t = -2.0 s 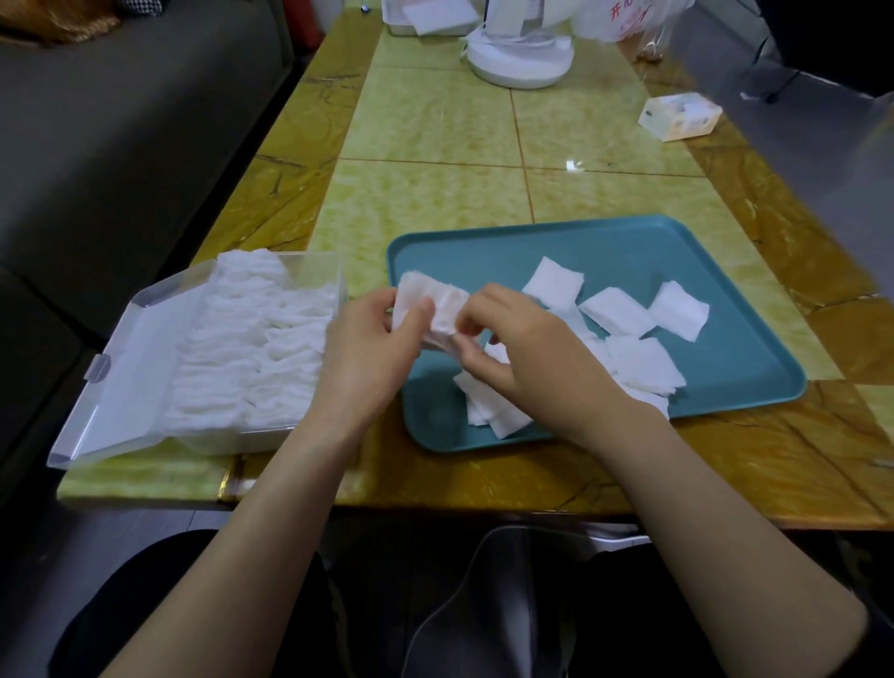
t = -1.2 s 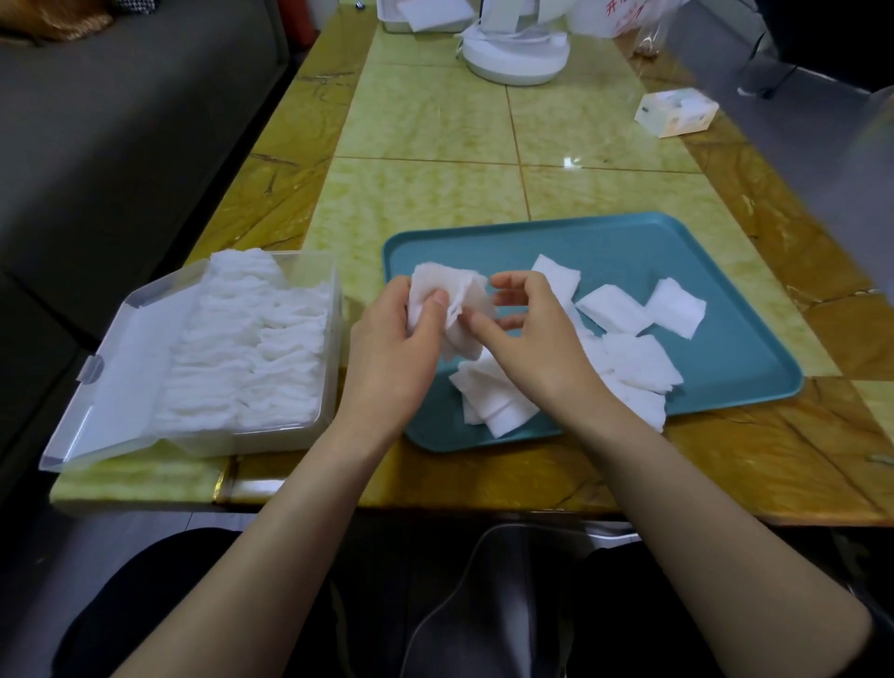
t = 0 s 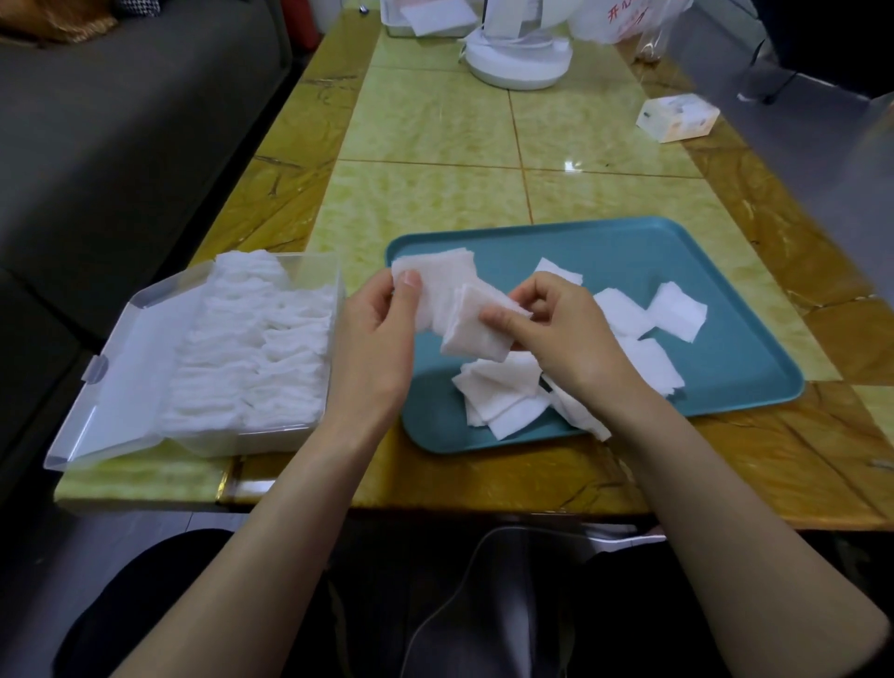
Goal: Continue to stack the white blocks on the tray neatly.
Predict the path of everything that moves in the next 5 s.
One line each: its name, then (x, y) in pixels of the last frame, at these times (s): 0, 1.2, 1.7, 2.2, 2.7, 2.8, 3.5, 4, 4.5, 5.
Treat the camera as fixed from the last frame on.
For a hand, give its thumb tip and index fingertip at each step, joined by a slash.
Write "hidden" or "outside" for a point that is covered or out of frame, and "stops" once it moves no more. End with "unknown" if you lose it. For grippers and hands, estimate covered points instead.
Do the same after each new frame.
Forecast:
stack of white cotton pads: (436, 285) (469, 310) (467, 312) (428, 295) (432, 306) (433, 310) (467, 330) (438, 301) (437, 303) (452, 314)
white cotton pad: (508, 372) (508, 372) (508, 372) (500, 373) (520, 292) (507, 290) (475, 334) hidden hidden hidden
white cotton pad: (485, 391) (485, 391) (485, 391) (485, 391) (485, 391) (485, 391) (485, 391) (498, 383) (498, 328) (483, 349)
left hand: (408, 269)/(428, 294) (427, 277)/(438, 308) (483, 310)/(474, 308) (421, 289)/(422, 288) (425, 299)/(427, 301) (428, 303)/(430, 307) (464, 286)/(471, 333) (427, 307)/(432, 299) (425, 307)/(428, 298) (466, 317)/(463, 333)
right hand: (478, 304)/(504, 311) (483, 298)/(502, 280) (472, 297)/(486, 309) (476, 411)/(467, 346) (529, 280)/(523, 291) (513, 278)/(507, 287) (467, 323)/(486, 325) (478, 410)/(463, 366) (499, 318)/(498, 322) (471, 323)/(475, 320)

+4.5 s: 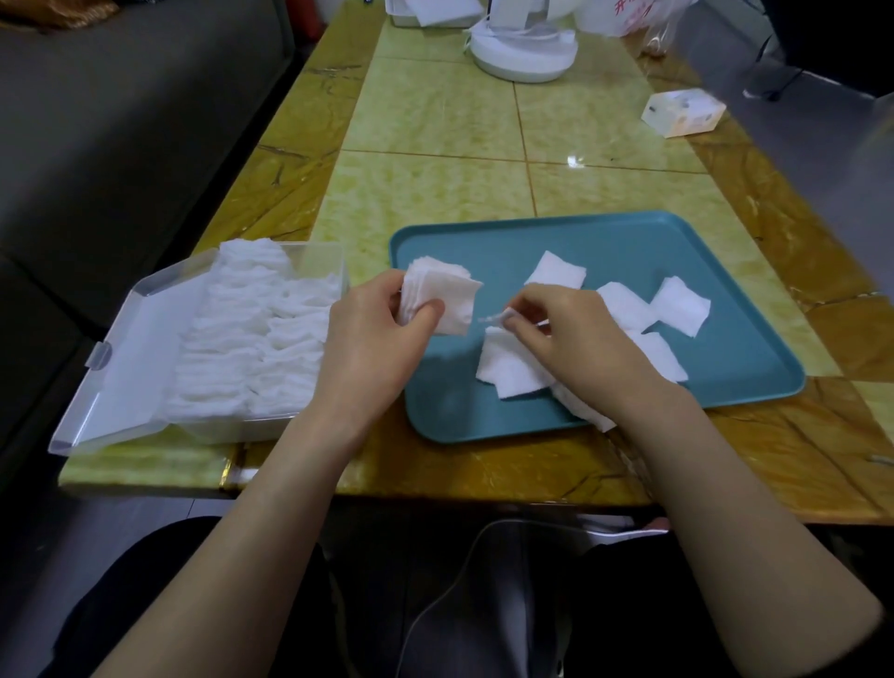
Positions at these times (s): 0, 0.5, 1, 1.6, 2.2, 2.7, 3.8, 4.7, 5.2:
stack of white cotton pads: (441, 294) (457, 304) (482, 324) (449, 291) (445, 294) (444, 292) (461, 295) (430, 279) (456, 289)
white cotton pad: (503, 319) (488, 339) (490, 336) hidden hidden hidden hidden hidden hidden
white cotton pad: (517, 369) (517, 369) (517, 369) (515, 366) (504, 341) (519, 318) (525, 334) (486, 301) hidden
left hand: (430, 297)/(433, 289) (471, 307)/(468, 324) (495, 293)/(488, 329) (436, 290)/(430, 301) (433, 291)/(431, 296) (438, 289)/(454, 275) (471, 301)/(480, 277) (442, 283)/(439, 258) (457, 289)/(458, 283)
right hand: (503, 309)/(502, 314) (476, 314)/(480, 311) (484, 303)/(487, 301) (516, 372)/(501, 344) (516, 335)/(509, 337) (523, 279)/(522, 307) (523, 279)/(525, 300) (506, 288)/(500, 286) (479, 316)/(495, 267)

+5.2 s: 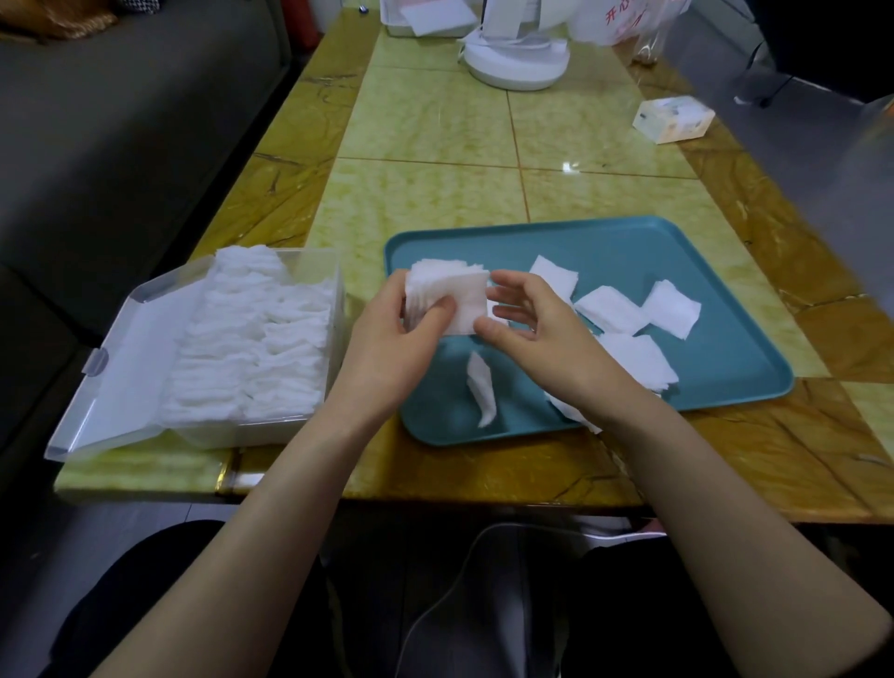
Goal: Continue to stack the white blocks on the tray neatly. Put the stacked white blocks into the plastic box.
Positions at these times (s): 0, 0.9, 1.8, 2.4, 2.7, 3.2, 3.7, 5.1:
stack of white cotton pads: (448, 294) (427, 292) (422, 277) (416, 284) (419, 291) (445, 316) (445, 335) (301, 271)
white cotton pad: (481, 387) (487, 319) (482, 307) (477, 341) (493, 316) (478, 343) (459, 360) hidden
left hand: (449, 294)/(450, 288) (437, 292)/(429, 276) (422, 278)/(419, 275) (411, 284)/(407, 290) (414, 290)/(413, 280) (452, 320)/(461, 321) (443, 345)/(443, 335) (297, 289)/(299, 282)
right hand: (472, 319)/(487, 272) (491, 321)/(504, 311) (510, 292)/(508, 268) (468, 341)/(490, 286) (494, 283)/(489, 294) (464, 313)/(463, 309) (452, 325)/(453, 302) (308, 264)/(295, 245)

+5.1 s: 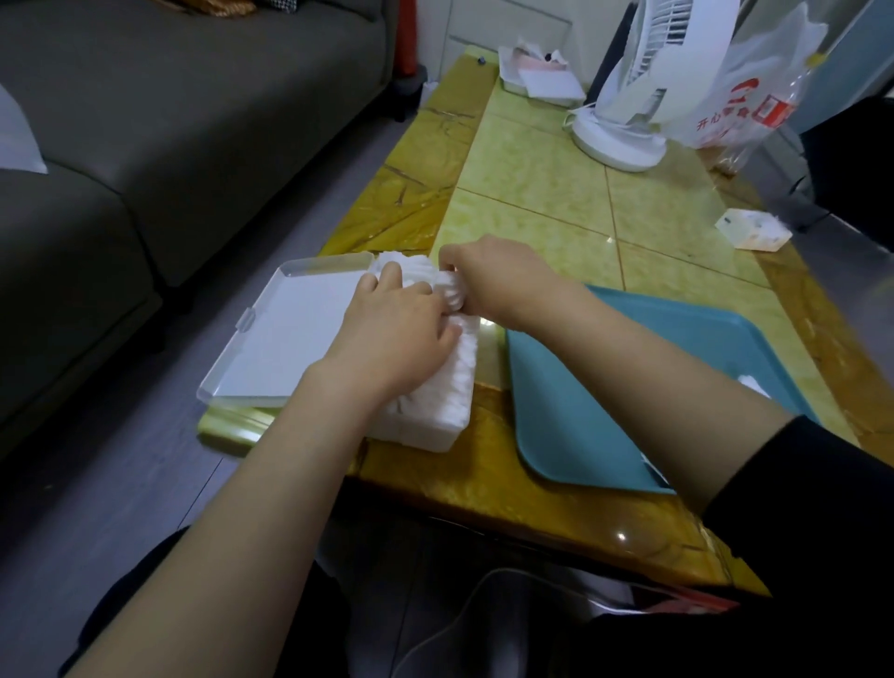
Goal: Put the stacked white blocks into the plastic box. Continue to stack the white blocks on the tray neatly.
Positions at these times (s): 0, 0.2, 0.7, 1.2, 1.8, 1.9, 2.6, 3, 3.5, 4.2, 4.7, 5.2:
small bunch of white cotton pads: (738, 394) (738, 394) (738, 394) (738, 394) (738, 394) (738, 394) (678, 366) (684, 344) (674, 361) (636, 354) (629, 358) (653, 364)
white cotton pad: (685, 350) (685, 350) (685, 350) (685, 350) (685, 350) (685, 350) (685, 350) (685, 350) (685, 350) (622, 367) (629, 350) (637, 373)
thin white cotton pad: hidden hidden hidden hidden (630, 392) (620, 398) (709, 412) stops
left hand: (460, 306)/(447, 297) (456, 307)/(444, 299) (453, 306)/(442, 296) (504, 301)/(503, 286) (592, 423)/(581, 399) (595, 419)/(584, 397) (600, 404)/(585, 384) (628, 339)/(616, 357) (620, 351)/(623, 348) (582, 334)/(567, 341) (574, 337)/(556, 344) (589, 348)/(609, 363)
right hand: (460, 283)/(448, 263) (441, 304)/(464, 301) (450, 293)/(450, 294) (530, 297)/(509, 278) (614, 419)/(637, 367) (616, 401)/(626, 360) (653, 370)/(670, 349) (622, 359)/(629, 334) (626, 357)/(611, 348) (602, 367)/(608, 337) (623, 354)/(631, 354) (614, 368)/(627, 383)

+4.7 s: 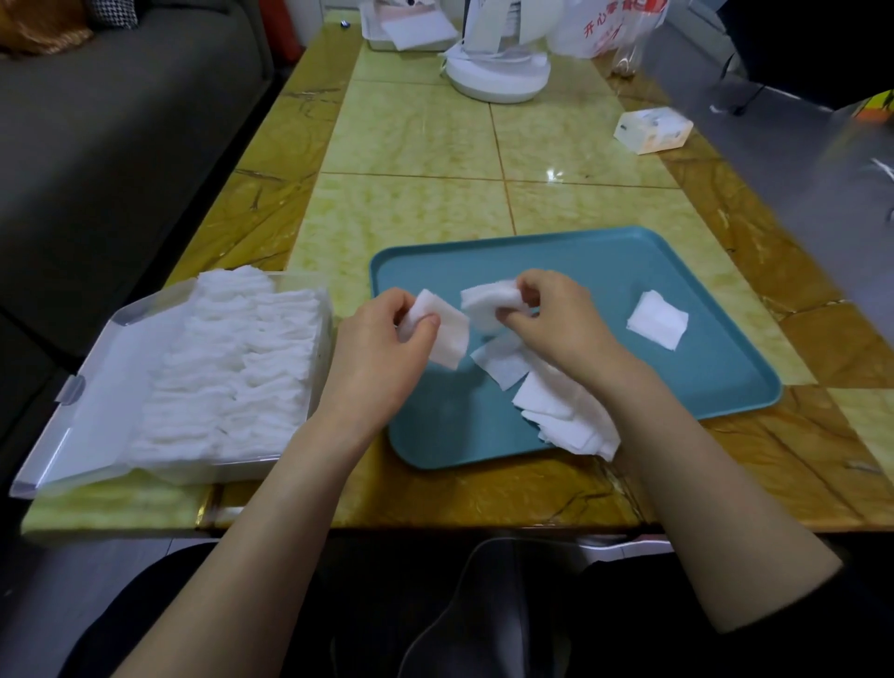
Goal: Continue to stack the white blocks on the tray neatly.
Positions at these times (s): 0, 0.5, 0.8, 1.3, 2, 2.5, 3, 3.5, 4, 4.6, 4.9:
small bunch of white cotton pads: (437, 327) (456, 327) (467, 339) (443, 327) (448, 305) (462, 323) (465, 328) (466, 334) (478, 341) (485, 344) (462, 348)
white cotton pad: (493, 305) (475, 334) (474, 340) hidden hidden hidden hidden hidden hidden hidden hidden
thin white cotton pad: (501, 359) (501, 359) (501, 359) (504, 365) (478, 305) (483, 326) hidden hidden hidden hidden hidden
white cotton pad: (611, 375) (611, 375) (611, 375) (611, 375) (611, 375) (611, 375) (595, 360) (572, 307) (510, 362) (504, 346) hidden
left hand: (425, 309)/(413, 320) (443, 316)/(469, 327) (466, 301)/(475, 332) (432, 326)/(418, 333) (442, 307)/(452, 305) (478, 318)/(474, 323) (454, 314)/(452, 322) (457, 315)/(454, 319) (482, 341)/(467, 359) (500, 351)/(471, 363) (451, 358)/(449, 340)
right hand: (501, 308)/(510, 306) (470, 332)/(489, 344) (467, 334)/(486, 342) (505, 372)/(515, 328) (469, 309)/(464, 320) (461, 326)/(475, 338) (579, 366)/(609, 340) (560, 287)/(578, 275) (485, 347)/(487, 341) (486, 340)/(490, 306) (454, 358)/(442, 328)

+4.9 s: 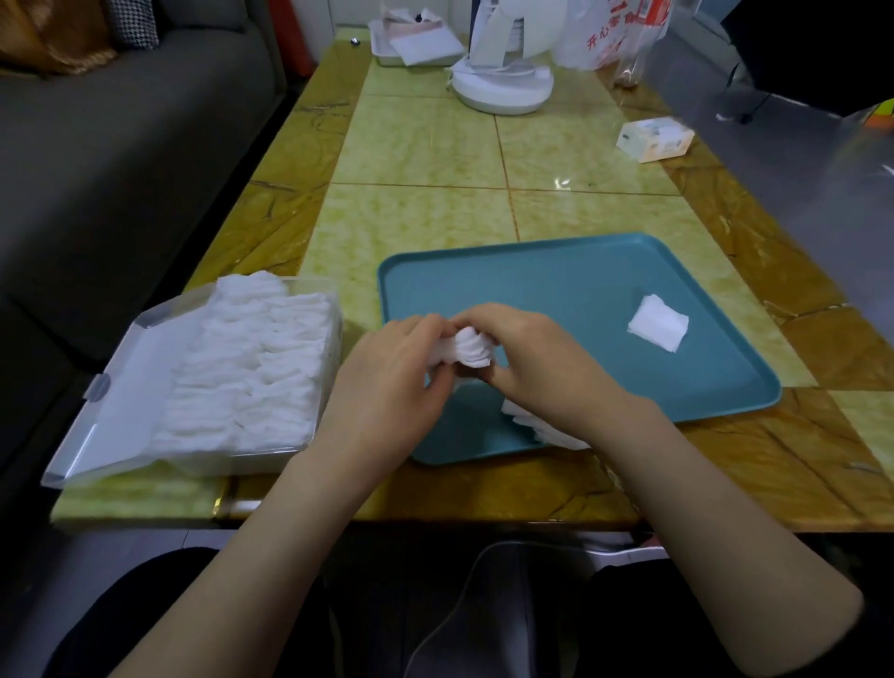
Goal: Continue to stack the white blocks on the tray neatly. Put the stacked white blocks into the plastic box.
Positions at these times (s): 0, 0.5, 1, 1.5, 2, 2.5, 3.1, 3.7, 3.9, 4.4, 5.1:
small bunch of white cotton pads: (464, 348) (391, 244) (312, 251) (308, 273) (296, 268) (301, 281) (307, 296) stops
white cotton pad: (658, 323) (658, 323) (658, 323) (658, 323) (658, 323) (658, 323) (642, 323) (628, 322) (598, 340) (577, 311) (576, 296)
white cotton pad: (538, 391) (538, 391) (538, 391) (538, 391) (538, 391) (538, 391) (538, 391) (538, 391) (538, 391) (543, 384) (528, 363)
left hand: (453, 357)/(451, 340) (315, 302)/(303, 275) (327, 311)/(319, 293) (322, 310)/(318, 292) (300, 306)/(292, 278) (286, 302)/(287, 280) (471, 359)/(468, 344) (536, 379)/(523, 350) (545, 372)/(530, 342) (551, 384)/(533, 360) (527, 361)/(510, 359)
right hand: (456, 358)/(444, 329) (369, 254)/(401, 250) (302, 265)/(320, 252) (318, 292)/(311, 287) (269, 267)/(275, 262) (311, 295)/(308, 311) (599, 325)/(630, 300) (615, 335)/(629, 310) (588, 339)/(594, 327) (585, 309)/(603, 325) (582, 287)/(583, 296)

